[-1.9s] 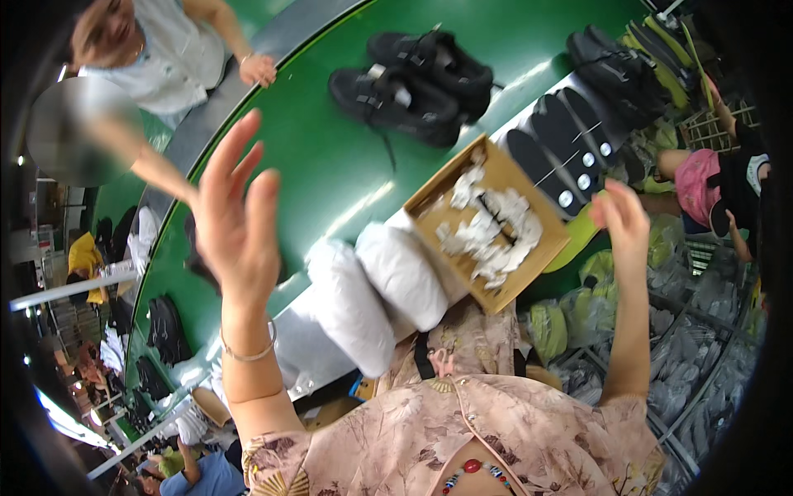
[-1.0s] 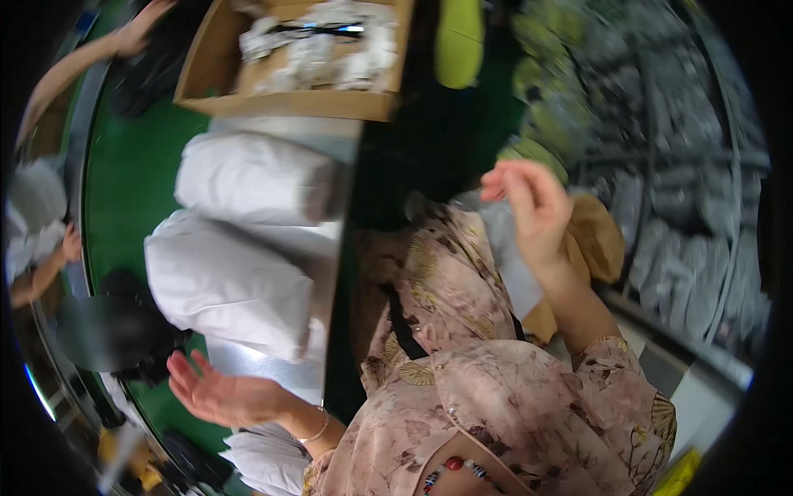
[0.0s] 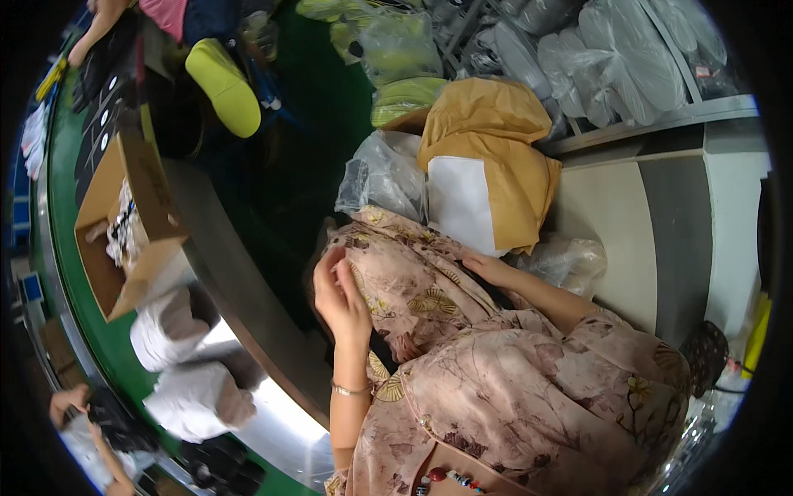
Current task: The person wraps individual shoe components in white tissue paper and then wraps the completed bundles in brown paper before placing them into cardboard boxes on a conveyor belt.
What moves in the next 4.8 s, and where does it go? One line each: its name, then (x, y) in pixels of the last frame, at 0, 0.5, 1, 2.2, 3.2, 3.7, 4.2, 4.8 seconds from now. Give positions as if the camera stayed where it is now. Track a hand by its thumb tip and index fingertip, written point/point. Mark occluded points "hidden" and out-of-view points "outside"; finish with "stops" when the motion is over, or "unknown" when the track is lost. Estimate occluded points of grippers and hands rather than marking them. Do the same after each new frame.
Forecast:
clear plastic bag: (564, 267) (564, 267) (553, 259) (586, 268) (584, 265) (573, 275) (549, 295) (549, 295)
stack of cardboard shoe forms: hidden (567, 258) (567, 258) (567, 258) (589, 261) (621, 274) (654, 267) (541, 217)
left hand: (342, 262)/(336, 250) (394, 181)/(390, 176) (471, 220)/(471, 207) (594, 181)/(595, 175) (635, 240)/(630, 231) (623, 210)/(614, 203) (667, 290)/(643, 235) (543, 329)/(485, 256)
right hand: (463, 262)/(462, 255) (491, 301)/(492, 305) (555, 279)/(555, 278) (569, 309)/(572, 310) (595, 244)/(594, 232) (620, 307)/(636, 290) (667, 245)/(667, 226) (567, 123)/(543, 102)

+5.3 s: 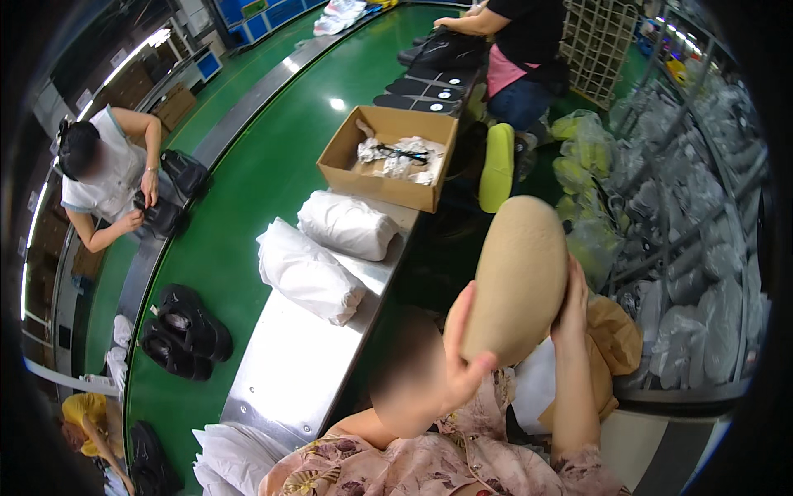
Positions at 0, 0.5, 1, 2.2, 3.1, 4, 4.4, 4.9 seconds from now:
stack of cardboard shoe forms: (517, 279) (519, 226) (356, 378) (285, 347) stops
cardboard shoe form: hidden hidden hidden (227, 403) (431, 355) (454, 350) (474, 350) (473, 341)
left hand: (496, 358)/(475, 290) (385, 215)/(371, 186) (291, 411)/(286, 381) (236, 418)/(242, 412) (394, 349)/(416, 343) (432, 336)/(445, 336) (454, 341)/(461, 345) (461, 362)/(473, 364)
right hand: (575, 267)/(563, 254) (530, 212)/(508, 207) (367, 348)/(348, 361) (257, 366)/(248, 329) (503, 381)/(504, 355) (520, 386)/(517, 386) (528, 395)/(535, 378) (501, 395)/(503, 385)

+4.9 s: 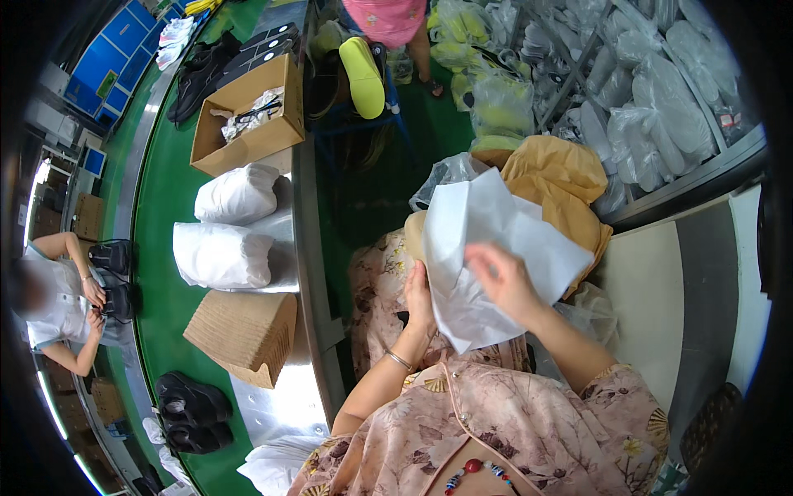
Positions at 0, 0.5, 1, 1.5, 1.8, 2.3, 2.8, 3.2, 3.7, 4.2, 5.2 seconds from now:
white tissue paper sheet: (496, 258) (483, 267) (487, 276) (479, 265) (470, 269) (467, 281) (465, 292) (449, 287) (428, 240) (396, 242) (282, 223)
left hand: (418, 264)/(433, 260) (434, 277)/(446, 272) (424, 236)/(419, 234) (424, 250)/(409, 241) (456, 284)/(444, 267) (453, 279)/(428, 260) (471, 301)/(461, 255) (443, 296)/(419, 280) (395, 241)/(392, 214) (348, 240)/(394, 211) (268, 212)/(320, 174)
right hand: (468, 274)/(464, 263) (456, 295)/(459, 252) (457, 296)/(452, 260) (458, 299)/(468, 262) (464, 307)/(469, 284) (461, 310)/(475, 276) (478, 291)/(482, 282) (464, 284)/(470, 260) (474, 207)/(452, 197) (452, 188)/(416, 194) (394, 280)/(373, 165)

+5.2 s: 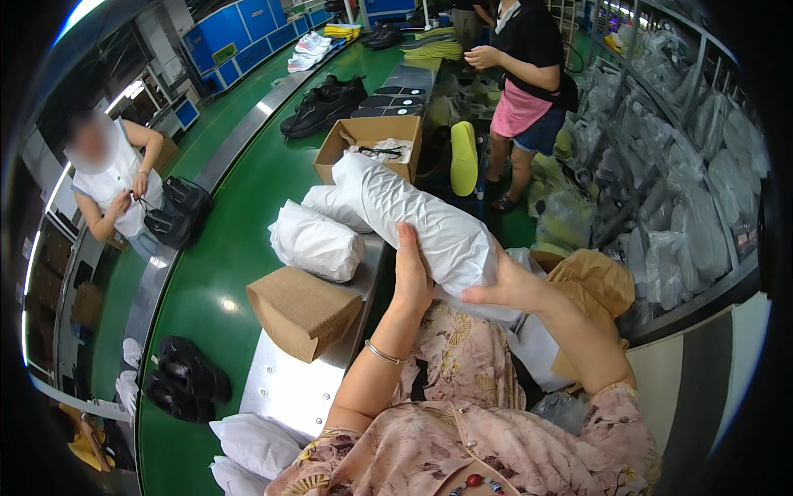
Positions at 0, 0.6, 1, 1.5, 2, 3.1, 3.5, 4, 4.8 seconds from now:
white tissue paper sheet: (419, 227) (405, 218) (397, 211) (404, 216) (407, 220) (405, 209) (421, 188) (449, 147) (337, 130)
left hand: (394, 222)/(430, 216) (386, 225)/(421, 205) (392, 223)/(423, 204) (395, 229)/(430, 205) (411, 238)/(435, 215) (409, 233)/(434, 195) (461, 227)/(448, 182) (389, 104)/(393, 119) (292, 119)/(298, 122)
right hand: (465, 297)/(471, 222) (463, 248)/(462, 245) (455, 241)/(464, 228) (481, 223)/(470, 209) (498, 224)/(462, 215) (513, 223)/(478, 220) (470, 239)/(499, 182) (469, 185)/(500, 153) (344, 125)/(359, 116)

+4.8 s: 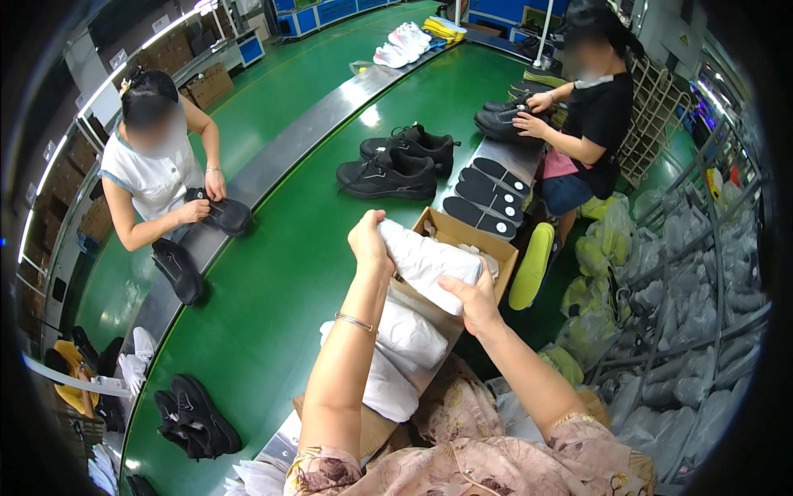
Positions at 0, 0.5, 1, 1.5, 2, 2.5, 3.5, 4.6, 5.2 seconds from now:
white tissue paper sheet: (428, 263) (465, 129) (412, 144) hidden hidden hidden hidden hidden hidden
tissue-wrapped shoe form: (378, 378) (378, 378) (378, 378) (378, 378) (378, 378) (378, 378) (348, 310) (376, 190) hidden
black sneaker: (409, 149) (409, 149) (408, 148) (394, 154) (387, 161) stops
black sneaker: (387, 177) (387, 177) (387, 177) (387, 177) (387, 177) (387, 177) (387, 177) (371, 190) (361, 199)
left hand: (374, 211)/(379, 214) (412, 153)/(401, 157) (400, 138)/(394, 142) (396, 141)/(392, 146) (384, 119)/(367, 111) (302, 281)/(290, 271) (321, 280)/(350, 281) (370, 177)/(366, 178) (363, 179)/(358, 180)
right hand: (441, 281)/(458, 255) (482, 141)/(488, 123) (422, 152)/(420, 138) (407, 162)/(402, 157) (424, 127)/(420, 117) (426, 371)/(419, 349) (384, 340)/(376, 308) (387, 196)/(384, 180) (366, 202)/(365, 194)

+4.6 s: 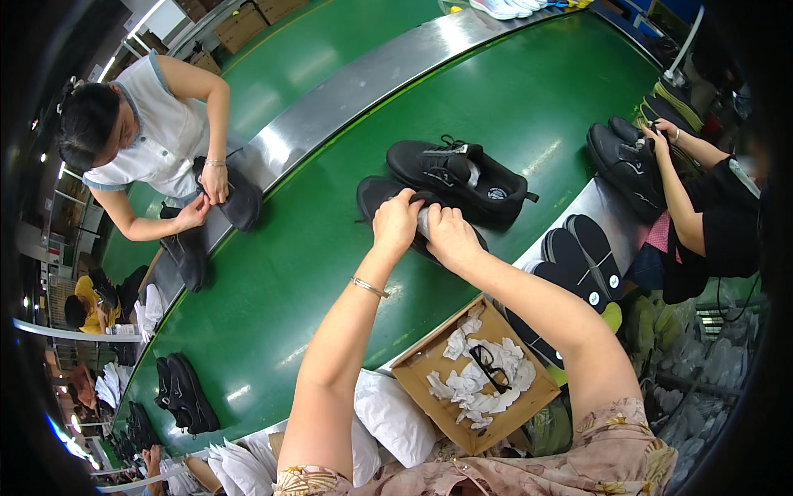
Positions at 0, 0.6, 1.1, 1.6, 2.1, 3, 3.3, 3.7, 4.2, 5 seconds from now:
stack of cardboard shoe forms: (313, 471) (313, 471) (313, 471) (313, 471) (313, 471) (317, 454) (310, 457) (319, 468) stops
cardboard shoe form: hidden hidden hidden hidden hidden (284, 441) (271, 453) outside outside (427, 495)
left hand: (421, 201)/(416, 196) (409, 201)/(402, 197) (353, 282)/(340, 242) (347, 462)/(349, 435) outside (287, 440)/(298, 445) (275, 454)/(288, 455) outside outside (420, 490)/(428, 486)
right hand: (439, 231)/(439, 208) (410, 222)/(412, 208) (534, 371)/(536, 354) (517, 459)/(518, 452) (457, 484)/(457, 480) (303, 460)/(302, 444) (297, 462)/(297, 447) outside/(317, 488) outside (455, 479)/(454, 477)

